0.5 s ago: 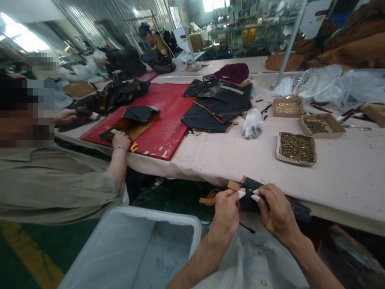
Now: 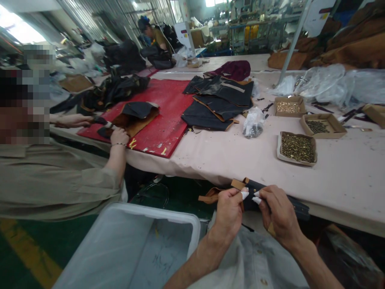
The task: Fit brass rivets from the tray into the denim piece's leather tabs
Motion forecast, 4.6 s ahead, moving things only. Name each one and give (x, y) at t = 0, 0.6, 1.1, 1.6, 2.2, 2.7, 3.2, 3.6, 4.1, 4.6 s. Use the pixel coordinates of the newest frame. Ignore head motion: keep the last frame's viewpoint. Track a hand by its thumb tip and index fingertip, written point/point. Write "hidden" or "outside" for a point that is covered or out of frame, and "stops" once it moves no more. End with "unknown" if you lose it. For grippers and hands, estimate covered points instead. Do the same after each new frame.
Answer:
dark denim piece with tan leather tabs: (259, 193) (259, 191) (262, 192) (264, 193) (266, 194) stops
left hand: (250, 190)/(249, 195) (251, 190)/(249, 198) (255, 192)/(254, 196) (264, 197)/(261, 197) (266, 196)/(263, 196) (261, 193)/(258, 196) (262, 194)/(259, 199) (262, 196)/(259, 199) (263, 195)/(260, 199) (267, 194)/(265, 199)
right hand: (263, 202)/(259, 200) (260, 198)/(259, 202) (265, 200)/(260, 199) (268, 197)/(267, 199) (268, 195)/(268, 197) (270, 198)/(267, 196) (270, 202)/(266, 202) (275, 200)/(272, 198) (272, 203)/(269, 200) (275, 199)/(272, 201)

